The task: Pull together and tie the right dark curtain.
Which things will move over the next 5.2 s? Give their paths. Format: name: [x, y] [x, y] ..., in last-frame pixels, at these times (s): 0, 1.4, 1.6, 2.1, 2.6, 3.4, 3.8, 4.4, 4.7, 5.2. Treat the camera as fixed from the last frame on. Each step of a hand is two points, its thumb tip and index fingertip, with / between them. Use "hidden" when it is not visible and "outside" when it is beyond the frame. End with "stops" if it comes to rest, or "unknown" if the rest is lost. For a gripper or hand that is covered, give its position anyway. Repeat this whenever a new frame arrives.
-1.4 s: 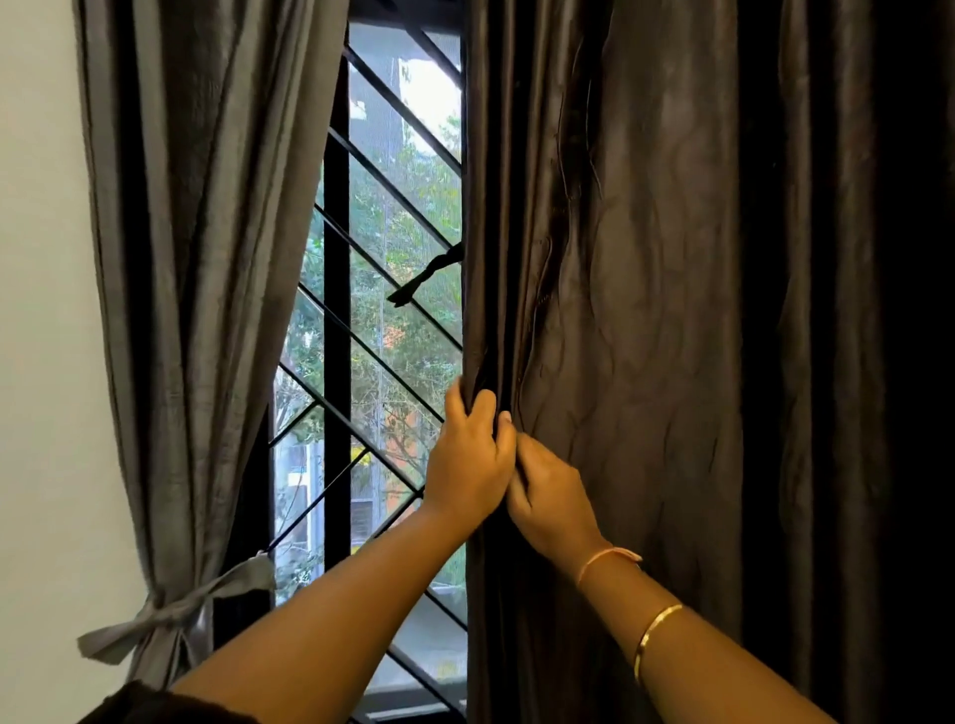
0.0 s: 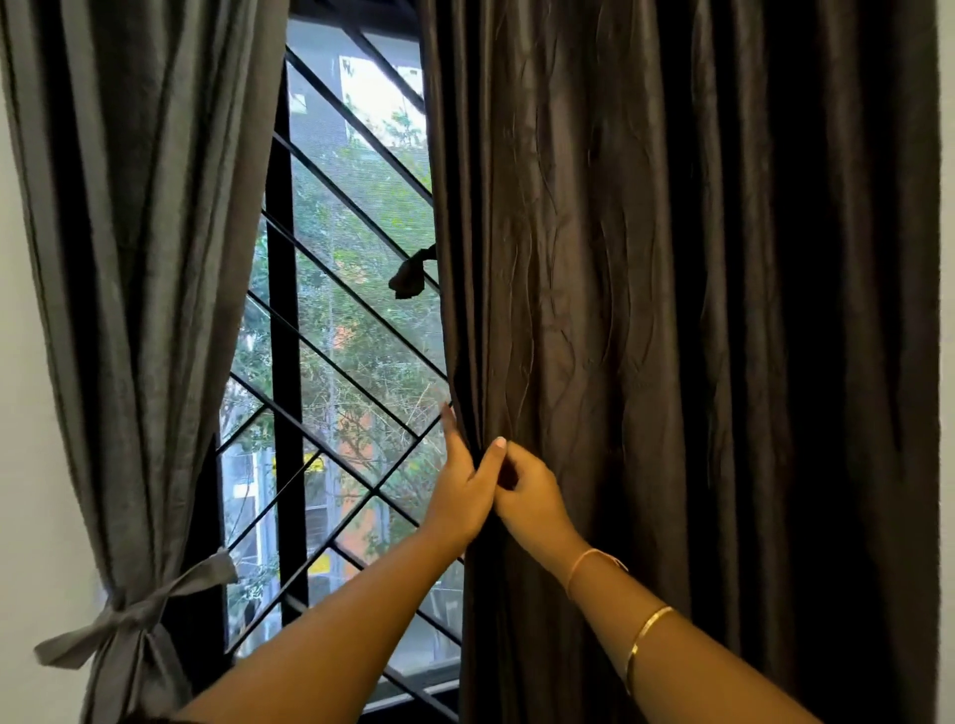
dark brown curtain panel: [560, 388] [443, 355] [469, 373] [497, 397] [489, 385] [515, 364] [495, 355] [505, 292] [504, 332] [498, 319]
left hand: [500, 434]/[457, 392] [413, 443]/[386, 388] [437, 457]/[416, 393] [453, 473]/[450, 483] [469, 479]/[441, 416] [469, 398]/[472, 407] [490, 412]/[467, 387] [509, 403]/[480, 363] [522, 396]/[531, 401] [547, 367]/[495, 351]
right hand: [483, 472]/[478, 473] [413, 422]/[421, 422] [473, 428]/[480, 437] [553, 452]/[552, 456] [513, 456]/[522, 460] [552, 410]/[559, 412] [508, 413]/[506, 396] [516, 420]/[503, 394] [495, 441]/[493, 393] [508, 438]/[498, 399]

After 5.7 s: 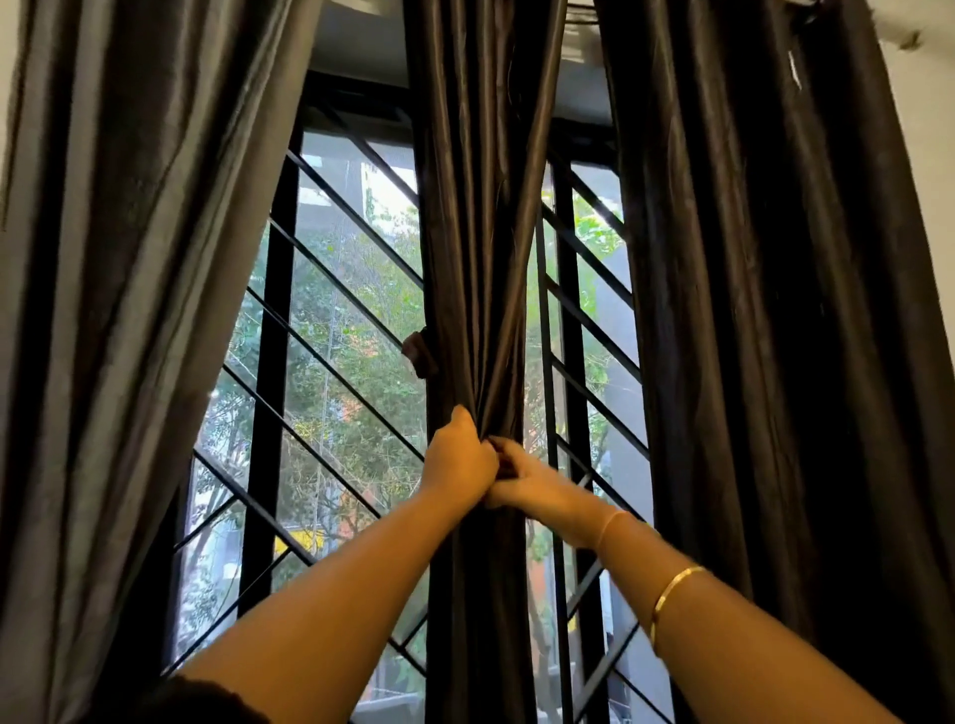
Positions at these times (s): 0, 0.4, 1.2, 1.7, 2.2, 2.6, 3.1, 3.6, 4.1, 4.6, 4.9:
dark brown curtain panel: [476, 381] [490, 364] [492, 372] [472, 383] [450, 388] [465, 383] [468, 407] [478, 335] [479, 324] [487, 379] [487, 379]
dark fabric tieback: [418, 352] [418, 352] [473, 326] [445, 389] [488, 384] [480, 346] [474, 363] [450, 375] [456, 368] [460, 364] [485, 330]
left hand: [478, 434]/[464, 415] [521, 440]/[520, 411] [490, 309]/[457, 318] [503, 355]/[492, 348] [460, 349]/[462, 343] [477, 351]/[479, 338] [467, 340]/[443, 368] [455, 343]/[474, 365] [468, 350]/[489, 358] [470, 345]/[486, 349] [485, 340]/[490, 346]
right hand: [477, 489]/[479, 432] [490, 393]/[482, 384] [490, 397]/[485, 402] [455, 410]/[447, 396] [495, 368]/[509, 361] [483, 322]/[496, 346] [458, 331]/[456, 348] [478, 349]/[471, 371] [460, 359]/[462, 351] [475, 364]/[463, 347] [497, 318]/[501, 317]

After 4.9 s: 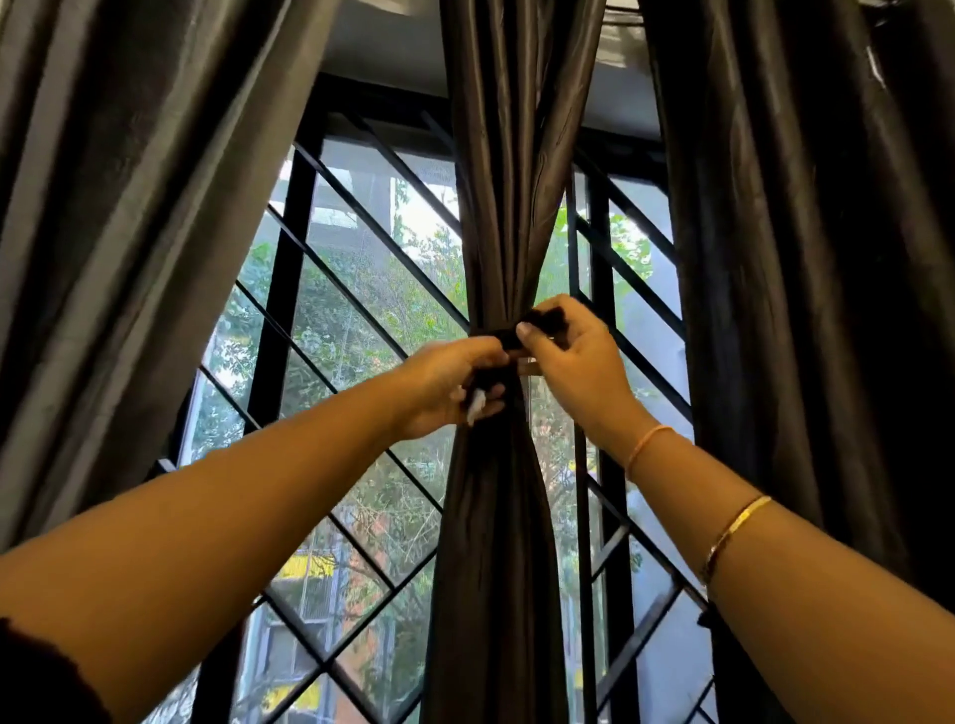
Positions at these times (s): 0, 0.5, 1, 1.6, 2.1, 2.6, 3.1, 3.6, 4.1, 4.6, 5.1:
dark brown curtain panel: [821, 336] [821, 336] [821, 336] [821, 336] [821, 336] [821, 336] [821, 336] [821, 336] [821, 336] outside outside
left hand: [507, 355]/[513, 362] [499, 343]/[493, 332] [514, 315]/[506, 348] [483, 353]/[486, 344] [475, 324]/[467, 307] [501, 346]/[489, 315] [497, 354]/[473, 345] [537, 397]/[543, 394] [735, 421]/[721, 401] [789, 420]/[786, 330] [702, 406]/[699, 353]
right hand: [523, 327]/[528, 326] [505, 341]/[509, 333] [510, 353]/[509, 343] [522, 327]/[502, 327] [485, 300]/[475, 307] [521, 329]/[531, 328] [555, 339]/[562, 343] [573, 350]/[580, 353] [777, 403]/[770, 388] [820, 419]/[863, 386] [727, 409]/[710, 349]

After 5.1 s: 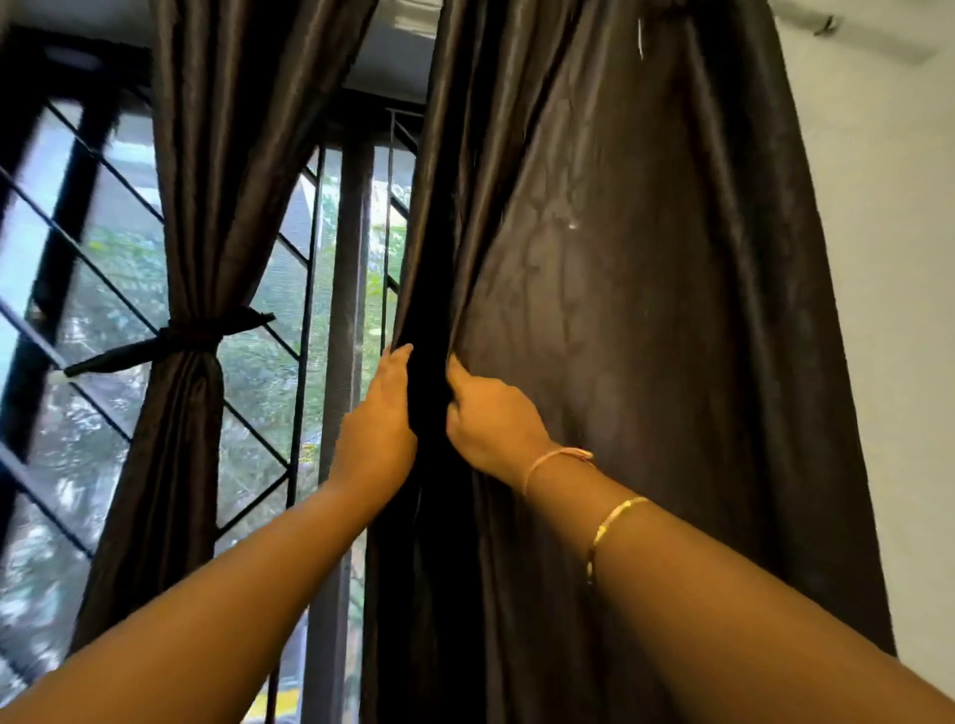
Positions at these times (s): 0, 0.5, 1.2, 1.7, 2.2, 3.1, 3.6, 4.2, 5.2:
dark brown curtain panel: [612, 381] [591, 382] [662, 423] [653, 379] [595, 375] [687, 413] [685, 400] [632, 370] [547, 296]
left hand: [418, 391]/[417, 335] [391, 401]/[373, 322] [507, 415]/[511, 430] [502, 411]/[476, 363] [491, 395]/[454, 321] [573, 403]/[571, 411] [557, 411]/[551, 407] [508, 407]/[509, 395] [531, 388]/[499, 331]
right hand: [449, 394]/[441, 331] [409, 410]/[407, 338] [497, 488]/[491, 409] [622, 403]/[660, 374] [483, 383]/[488, 386] [575, 442]/[567, 428] [585, 445]/[571, 436] [685, 378]/[703, 386] [501, 334]/[497, 272]

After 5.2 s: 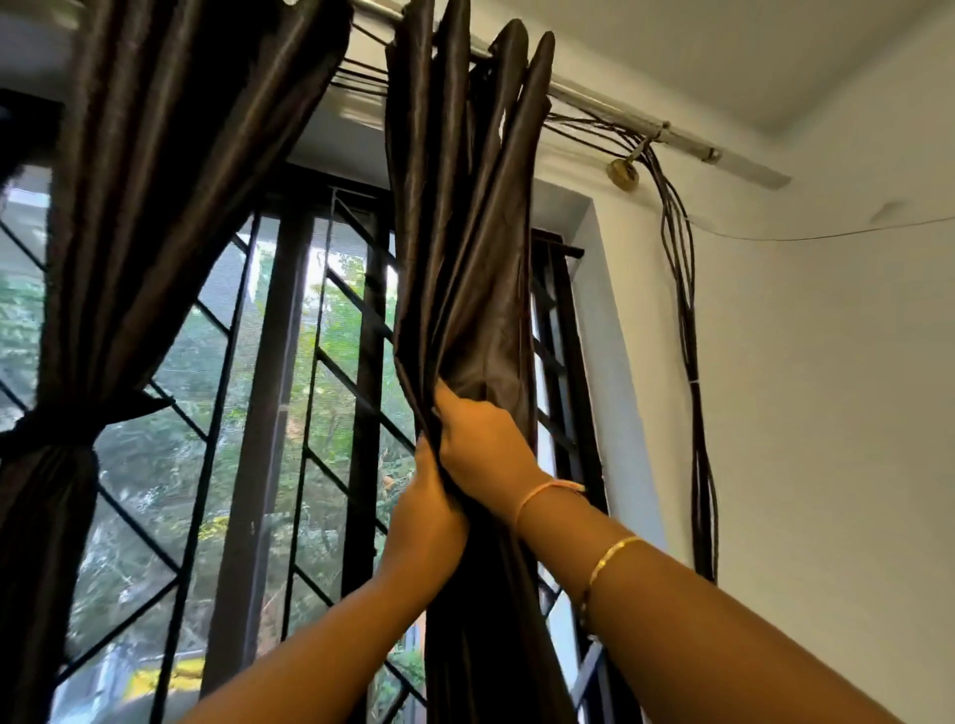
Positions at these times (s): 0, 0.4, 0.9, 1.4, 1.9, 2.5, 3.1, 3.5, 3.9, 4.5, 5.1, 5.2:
dark brown curtain panel: [475, 388] [476, 428] [527, 454] [520, 515] [538, 573] [535, 617] [543, 658] [545, 661] [534, 671] [540, 696] [529, 705] [531, 697]
dark fabric tieback: [431, 717] [431, 717] [431, 717] [431, 717] [431, 717] [451, 694] [446, 709] [439, 684] [449, 707] outside outside outside
left hand: [461, 475]/[430, 414] [466, 480]/[463, 427] [509, 539]/[504, 469] [488, 571]/[480, 508] [526, 635]/[512, 568] [474, 698]/[460, 670] [476, 709]/[457, 658] [432, 685]/[433, 692] [439, 693]/[452, 722] [503, 714]/[461, 643] outside/[427, 677] outside/[445, 671]
right hand: [431, 419]/[427, 355] [489, 435]/[483, 393] [484, 459]/[497, 472] [520, 545]/[512, 549] [511, 583]/[513, 559] [545, 641]/[521, 613] [550, 634]/[530, 605] [553, 630]/[533, 592] [545, 632]/[528, 597] [541, 633]/[524, 601] stops

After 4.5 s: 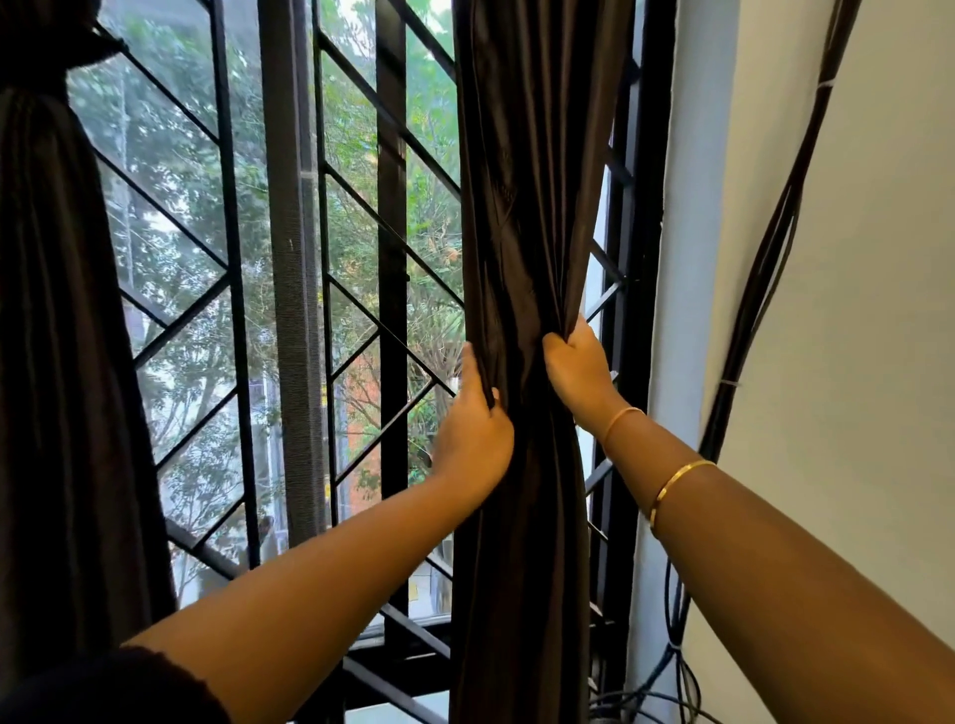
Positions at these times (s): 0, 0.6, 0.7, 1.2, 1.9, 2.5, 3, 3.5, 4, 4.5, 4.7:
dark brown curtain panel: [519, 358] [507, 361] [513, 360] [500, 356] [517, 356] [508, 358] [500, 361] [492, 342] stops
dark fabric tieback: [437, 391] [416, 405] [443, 393] [438, 378] [473, 460] [546, 426] [515, 367] [478, 384] [479, 376] stops
left hand: [499, 385]/[469, 334] [480, 403]/[434, 352] [480, 405]/[455, 356] [430, 383]/[437, 340] [548, 399]/[531, 360] [492, 392]/[512, 396] [496, 380]/[472, 421] [473, 364]/[507, 368] [493, 381]/[511, 375] [475, 385]/[472, 374] [492, 382]/[476, 361]
right hand: [547, 336]/[536, 312] [540, 337]/[532, 311] [540, 337]/[531, 311] [531, 337]/[522, 305] [511, 355]/[494, 334] [510, 376]/[500, 392] [497, 358]/[504, 401] [491, 385]/[493, 400] [495, 350]/[501, 363] [492, 347]/[505, 361] [485, 356]/[498, 362]

